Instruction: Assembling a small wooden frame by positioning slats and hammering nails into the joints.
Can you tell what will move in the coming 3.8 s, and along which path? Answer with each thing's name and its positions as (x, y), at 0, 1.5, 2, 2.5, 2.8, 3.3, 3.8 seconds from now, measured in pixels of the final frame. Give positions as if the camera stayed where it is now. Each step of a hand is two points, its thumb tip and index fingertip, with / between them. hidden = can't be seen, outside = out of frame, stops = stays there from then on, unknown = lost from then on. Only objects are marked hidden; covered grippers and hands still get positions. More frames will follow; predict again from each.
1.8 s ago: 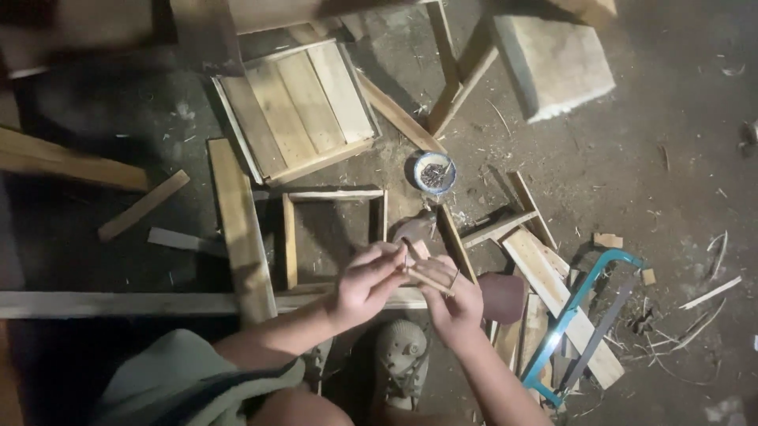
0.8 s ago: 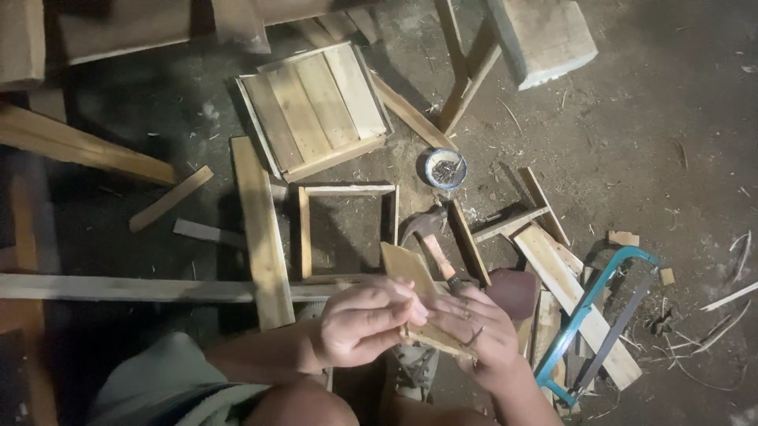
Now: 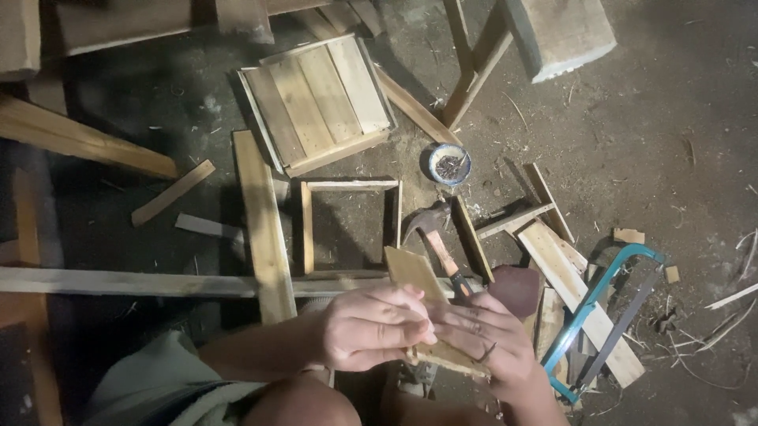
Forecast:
short wooden slat with nails: (426, 309) (429, 308) (434, 313) (432, 309) (423, 296) (424, 287) (429, 312)
left hand: (423, 350)/(429, 338) (416, 333)/(421, 308) (415, 328)/(423, 311) (406, 310)/(406, 283) (400, 287)/(404, 238) (396, 295)/(391, 284) (398, 305)/(392, 283)
right hand: (442, 351)/(436, 333) (438, 332)/(433, 308) (439, 327)/(432, 310) (429, 318)/(427, 303) (427, 314)/(422, 301) (425, 311)/(421, 297) (423, 326)/(424, 316)

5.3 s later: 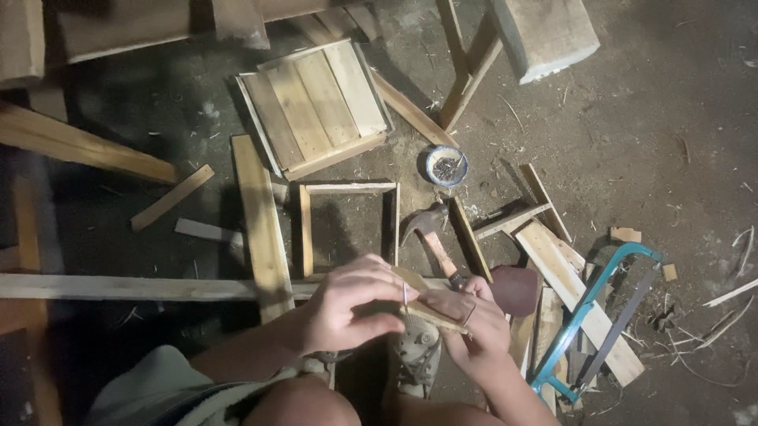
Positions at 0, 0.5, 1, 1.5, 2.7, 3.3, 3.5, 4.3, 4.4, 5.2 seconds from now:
short wooden slat with nails: (426, 305) (420, 310) (415, 306) (413, 295) (420, 307) (418, 302) (416, 298) (381, 264) (382, 259) (398, 229)
left hand: (409, 327)/(410, 301) (412, 313)/(394, 285) (396, 304)/(390, 283) (395, 300)/(382, 280) (396, 307)/(387, 286) (394, 306)/(383, 291) (391, 303)/(383, 288) (369, 238)/(362, 229) (373, 232)/(363, 222) (373, 248)/(372, 245)
right hand: (428, 315)/(426, 303) (414, 319)/(415, 302) (411, 319)/(415, 305) (410, 314)/(410, 297) (416, 322)/(433, 304) (418, 314)/(437, 300) (416, 311)/(433, 295) (388, 280)/(393, 283) (386, 275)/(391, 279) (407, 235)/(408, 251)

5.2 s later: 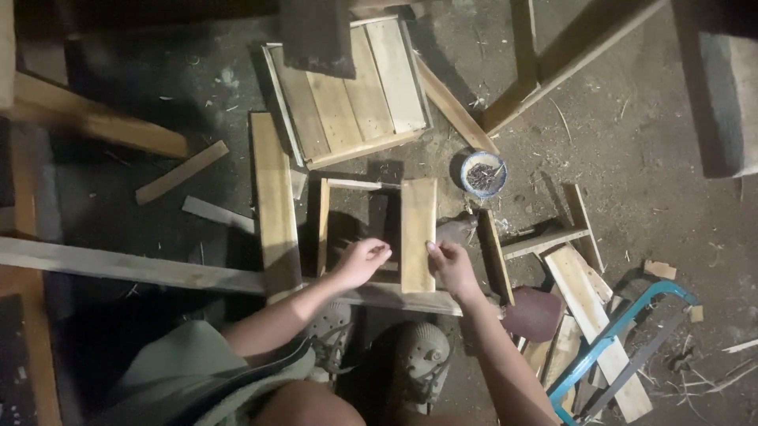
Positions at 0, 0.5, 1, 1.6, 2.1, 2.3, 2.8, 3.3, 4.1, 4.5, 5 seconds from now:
short wooden slat with nails: (418, 235) (409, 236) (408, 236) (404, 234) stops
claw hammer: (462, 237) (462, 237) (462, 237) (462, 237) (462, 237) (462, 237) (462, 237) (462, 237) (499, 281) (523, 271) (478, 247)
left hand: (389, 252)/(388, 247) (387, 248)/(386, 247) (384, 250)/(384, 248) (385, 259)/(382, 252) (383, 257)/(380, 252) (384, 257)/(379, 251) (384, 257)/(380, 252) (387, 257)/(379, 261) stops
right hand: (428, 243)/(426, 260) (415, 247)/(417, 260) (412, 246)/(414, 255) (407, 246)/(415, 248) (406, 246)/(408, 247) (408, 244)/(408, 245) (407, 243)/(407, 247) (404, 245)/(406, 247) (465, 288)/(469, 278) (478, 268)/(473, 268) (448, 247)/(446, 256)

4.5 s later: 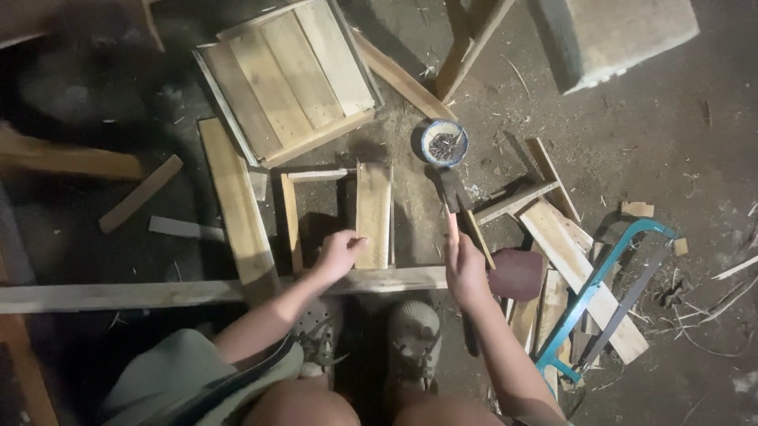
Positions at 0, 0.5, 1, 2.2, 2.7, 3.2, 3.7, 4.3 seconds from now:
short wooden slat with nails: (373, 217) (375, 217) (375, 218) (387, 215) (377, 227) (444, 250) (441, 233) (389, 223)
claw hammer: (456, 237) (424, 220) (432, 218) (452, 238) (444, 244) (446, 258) stops
left hand: (369, 243)/(363, 248) (364, 243)/(362, 248) (366, 244)/(362, 248) (383, 246)/(379, 248) (371, 259)/(366, 251) (389, 243)/(387, 238) (351, 169)/(349, 171) (348, 170)/(348, 170)
right hand: (450, 240)/(447, 241) (418, 223)/(419, 233) (430, 222)/(426, 232) (450, 242)/(442, 245) (439, 255)/(453, 250) (448, 235)/(433, 237) (431, 224)/(421, 219) (399, 207)/(398, 213)

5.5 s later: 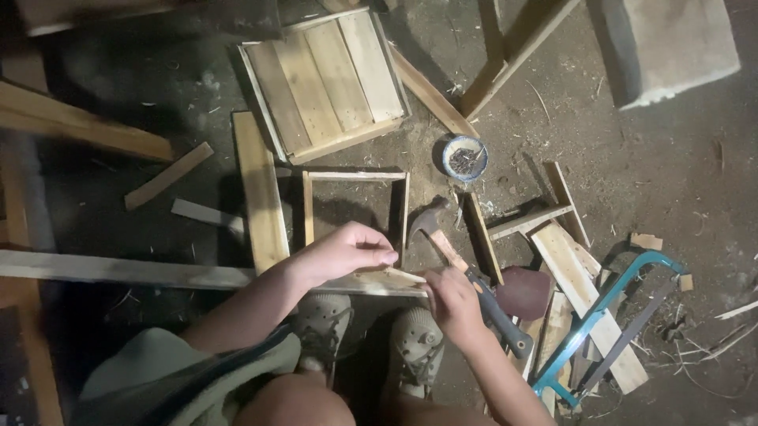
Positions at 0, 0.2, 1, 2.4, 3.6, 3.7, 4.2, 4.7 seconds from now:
short wooden slat with nails: (397, 279) (394, 278) (390, 281) (403, 226) (407, 246) (407, 247) (411, 253) (419, 277)
left hand: (390, 256)/(393, 264) (390, 252)/(392, 258) (388, 258)/(388, 265) (356, 203)/(360, 195) (372, 193)/(376, 201) (372, 194)/(375, 202) (374, 201)/(377, 208) (378, 225)/(379, 245)
right hand: (421, 281)/(419, 273) (420, 282)/(420, 276) (417, 288)/(417, 278) (413, 211)/(410, 217) (413, 225)/(408, 241) (412, 227)/(409, 245) (419, 234)/(414, 250) (419, 254)/(413, 270)

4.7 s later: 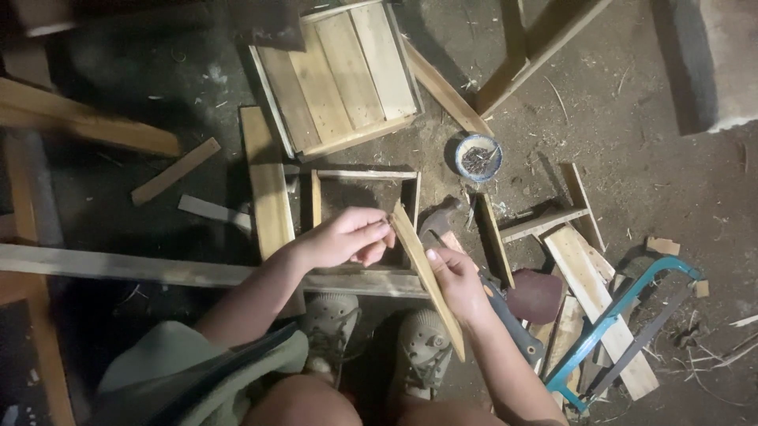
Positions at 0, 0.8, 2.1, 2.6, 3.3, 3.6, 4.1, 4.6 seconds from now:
short wooden slat with nails: (426, 278) (434, 289) (373, 216) (376, 216) (377, 215) (376, 214) (381, 214) (383, 213)
claw hammer: (461, 252) (461, 252) (461, 252) (461, 252) (477, 248) (466, 254) (485, 235) (489, 237)
left hand: (387, 226)/(388, 246) (388, 244)/(387, 266) (362, 207)/(356, 200) (364, 207)/(358, 200) (367, 207)/(359, 199) stops
right hand: (427, 255)/(421, 271) (436, 264)/(426, 278) (409, 227)/(413, 224) (422, 236)/(425, 233) (441, 253)/(451, 234) (440, 256)/(448, 239) (464, 238)/(461, 238) (462, 243)/(460, 247)

